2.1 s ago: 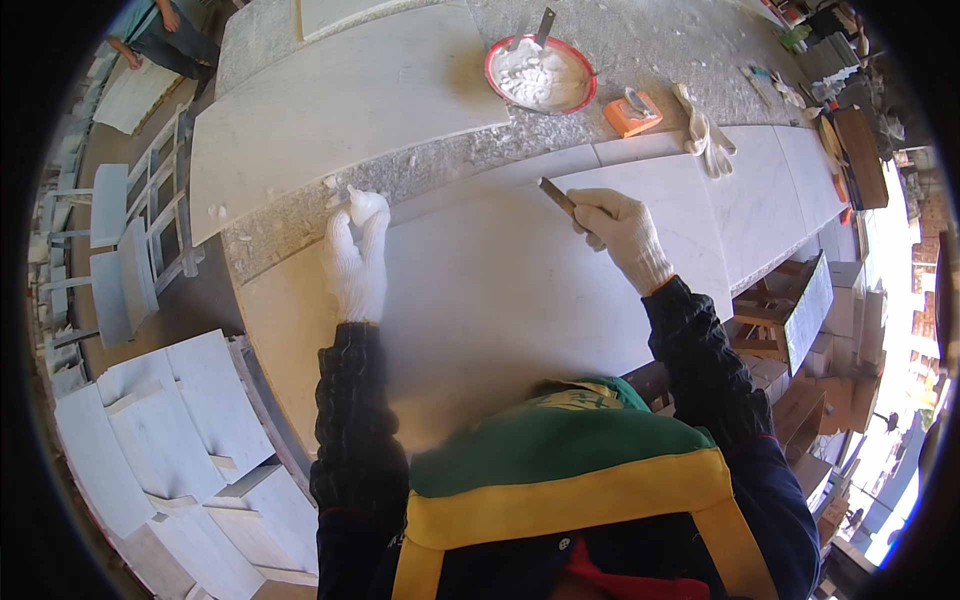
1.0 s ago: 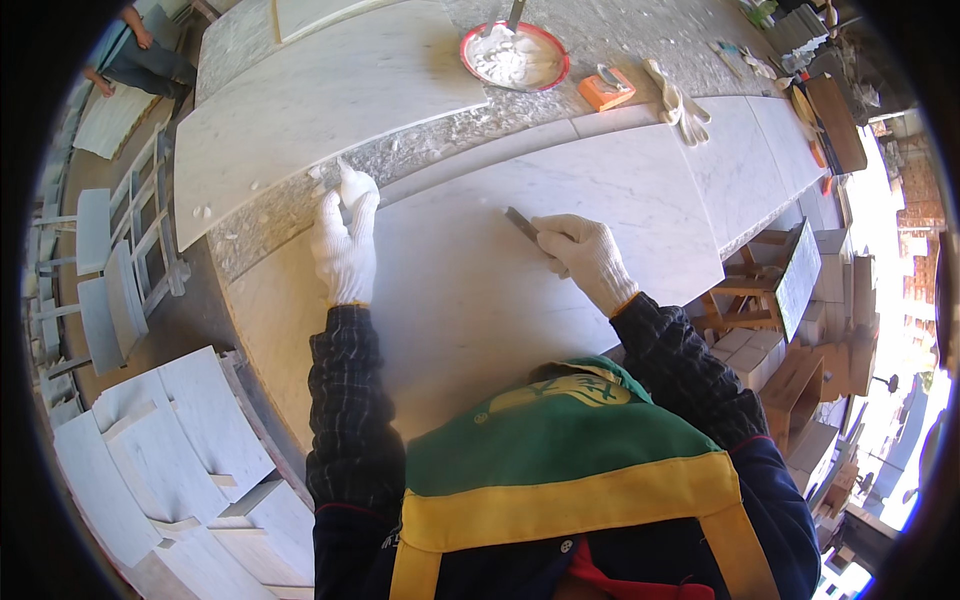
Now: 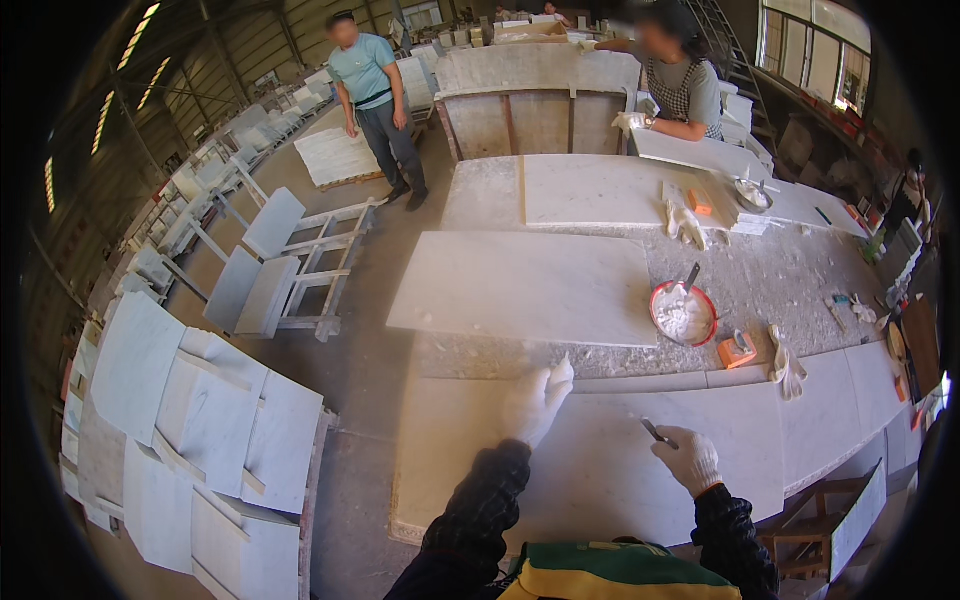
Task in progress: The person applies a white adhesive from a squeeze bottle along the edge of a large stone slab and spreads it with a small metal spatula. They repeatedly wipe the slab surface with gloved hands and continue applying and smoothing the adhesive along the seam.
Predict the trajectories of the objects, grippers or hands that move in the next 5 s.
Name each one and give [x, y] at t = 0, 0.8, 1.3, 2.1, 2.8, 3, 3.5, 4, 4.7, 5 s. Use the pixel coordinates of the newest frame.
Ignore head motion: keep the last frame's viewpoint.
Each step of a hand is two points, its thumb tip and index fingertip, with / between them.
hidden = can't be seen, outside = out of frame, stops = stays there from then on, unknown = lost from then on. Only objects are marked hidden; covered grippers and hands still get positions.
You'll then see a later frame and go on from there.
small metal spatula blade: [653, 430] [649, 428] [648, 431] [634, 419] [638, 427] [640, 438] [646, 438] [650, 457] [710, 427] [707, 428]
left hand: [568, 387]/[550, 383] [557, 379]/[534, 365] [557, 379]/[533, 363] [557, 381]/[534, 366] [567, 385]/[550, 375] [569, 382]/[559, 373] stops
right hand: [655, 448]/[658, 434] [651, 446]/[654, 431] [653, 448]/[655, 435] [640, 439]/[640, 424] [642, 445]/[643, 428] [645, 456]/[648, 440] [653, 459]/[655, 440] [657, 468]/[654, 455] [708, 440]/[711, 424] [704, 440]/[707, 425]

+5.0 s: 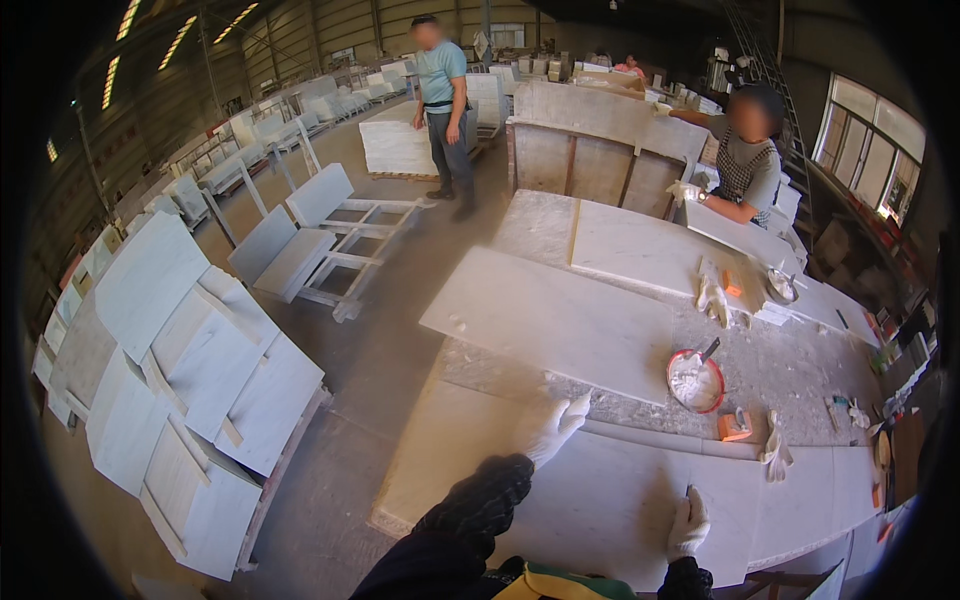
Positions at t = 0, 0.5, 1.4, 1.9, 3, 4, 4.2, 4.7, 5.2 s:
white squeeze bottle: [578, 408] [578, 405] [552, 457] [579, 463] [595, 458] stops
small metal spatula blade: [690, 492] [689, 491] [683, 467] [690, 462] stops
left hand: [581, 419]/[570, 409] [581, 417]/[575, 407] [548, 465]/[526, 446] [571, 472]/[562, 447] [586, 465]/[580, 447] [586, 461]/[579, 445] stops
right hand: [685, 503]/[690, 490] [684, 502]/[689, 490] [678, 485]/[686, 473] [685, 480]/[694, 467] stops

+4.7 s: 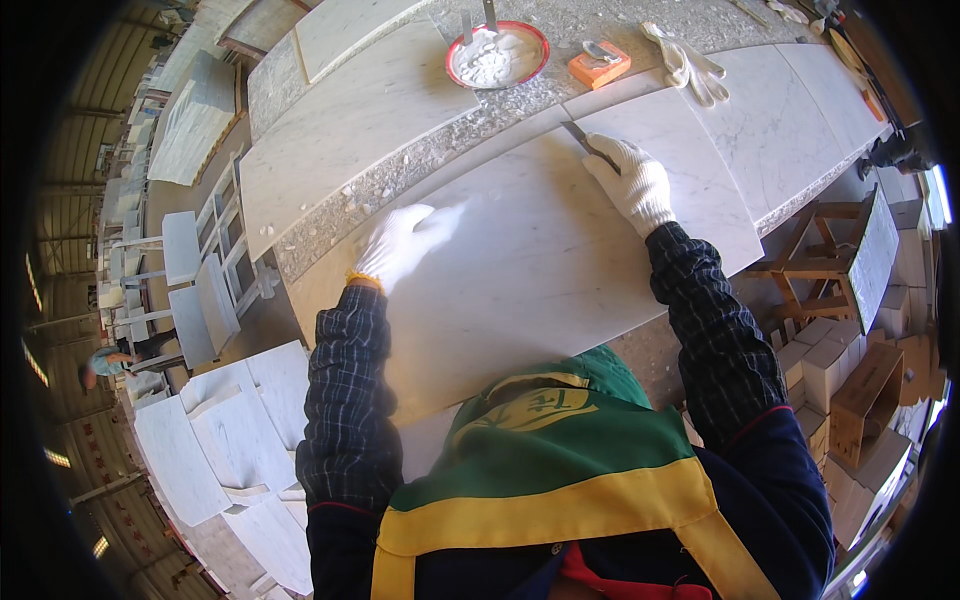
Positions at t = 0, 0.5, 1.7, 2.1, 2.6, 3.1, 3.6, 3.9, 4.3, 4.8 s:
white squeeze bottle: [444, 219] [443, 218] [464, 212] [463, 213] [412, 209] [485, 109] [501, 108] stops
left hand: [446, 228]/[436, 218] [449, 228]/[439, 219] [463, 227]/[451, 212] [462, 229]/[449, 212] [415, 226]/[407, 214] [488, 132]/[478, 121] [490, 143]/[479, 112] [463, 185]/[447, 146] [491, 250]/[465, 166] [485, 212]/[467, 163]

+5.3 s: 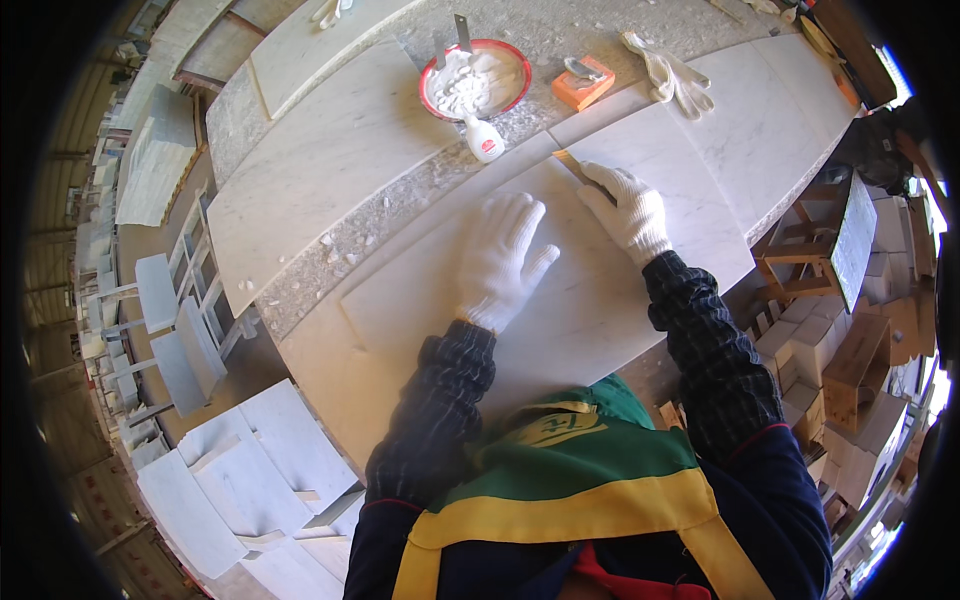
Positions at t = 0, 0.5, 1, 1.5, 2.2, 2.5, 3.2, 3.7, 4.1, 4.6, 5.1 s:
small metal spatula blade: [573, 167] [572, 167] [573, 163] [575, 159] [487, 306] [508, 276] [513, 227] [477, 220] [506, 231] [470, 225] [580, 247]
left hand: [546, 252]/[531, 205] [496, 265]/[454, 220] [584, 353]/[596, 300] [499, 255]/[479, 213] [468, 300]/[466, 289] [456, 290]/[451, 278] [408, 268]/[388, 246] [410, 269]/[389, 247] [409, 269]/[389, 250] [408, 269]/[389, 247] [444, 281]/[426, 252]

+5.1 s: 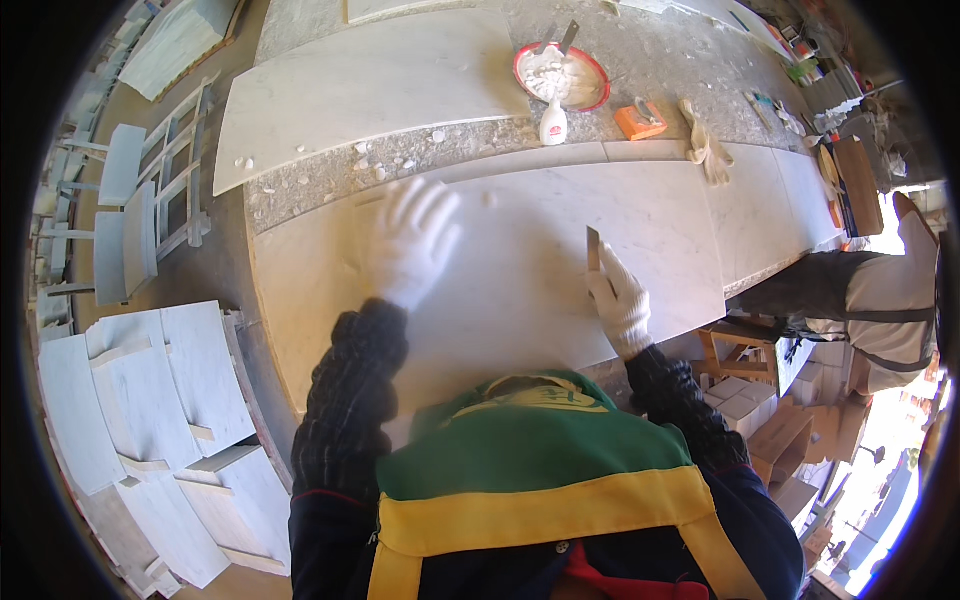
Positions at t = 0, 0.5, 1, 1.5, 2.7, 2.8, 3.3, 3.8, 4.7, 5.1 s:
white squeeze bottle: [554, 124] [554, 124] [554, 124] [554, 124] [553, 122] [554, 122] [539, 125] [521, 129] stops
small metal spatula blade: [593, 249] [628, 276] [480, 323] [594, 286] [657, 341] [662, 336] [636, 262] [582, 99] [569, 109] [580, 111]
left hand: [464, 232]/[459, 198] [441, 203]/[407, 174] [283, 303]/[260, 286] [318, 297]/[306, 273] [546, 144]/[529, 128] [551, 141]/[535, 131] [532, 145]/[517, 138] [509, 146]/[498, 138] [511, 151]/[494, 145] [514, 146]/[491, 144]
right hand: [596, 273]/[603, 241] [624, 303]/[638, 273] [501, 343]/[486, 318] [603, 314]/[609, 284] [642, 370]/[659, 343] [644, 370]/[662, 340] [637, 290]/[642, 260] [604, 106]/[595, 102] [586, 110]/[579, 113] [601, 126]/[592, 118]

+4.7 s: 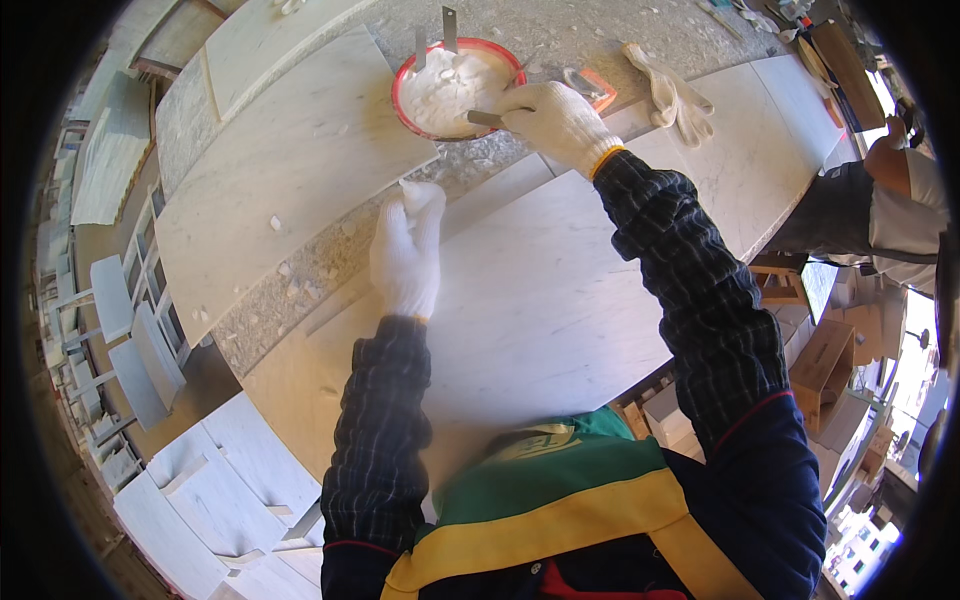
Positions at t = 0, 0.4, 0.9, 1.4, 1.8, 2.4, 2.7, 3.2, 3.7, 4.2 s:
small metal spatula blade: [486, 118] [498, 119] [601, 278] [582, 267] [583, 276] [593, 211] [598, 227] [590, 203] stops
left hand: [434, 205]/[417, 199] [434, 200]/[412, 200] [434, 195]/[412, 188] [428, 196]/[405, 183] [426, 199]/[402, 186] [421, 199]/[400, 190] [424, 198]/[400, 187] [424, 198]/[401, 187] [425, 196]/[403, 183] [413, 193]/[391, 183]
right hand: [505, 112]/[501, 115] [530, 130]/[517, 121] [625, 290]/[613, 274] [608, 280]/[598, 272] [609, 294]/[597, 278] [618, 223]/[607, 213] [620, 243]/[610, 230] [609, 231]/[607, 211] [613, 236]/[608, 215] [615, 226]/[605, 212]

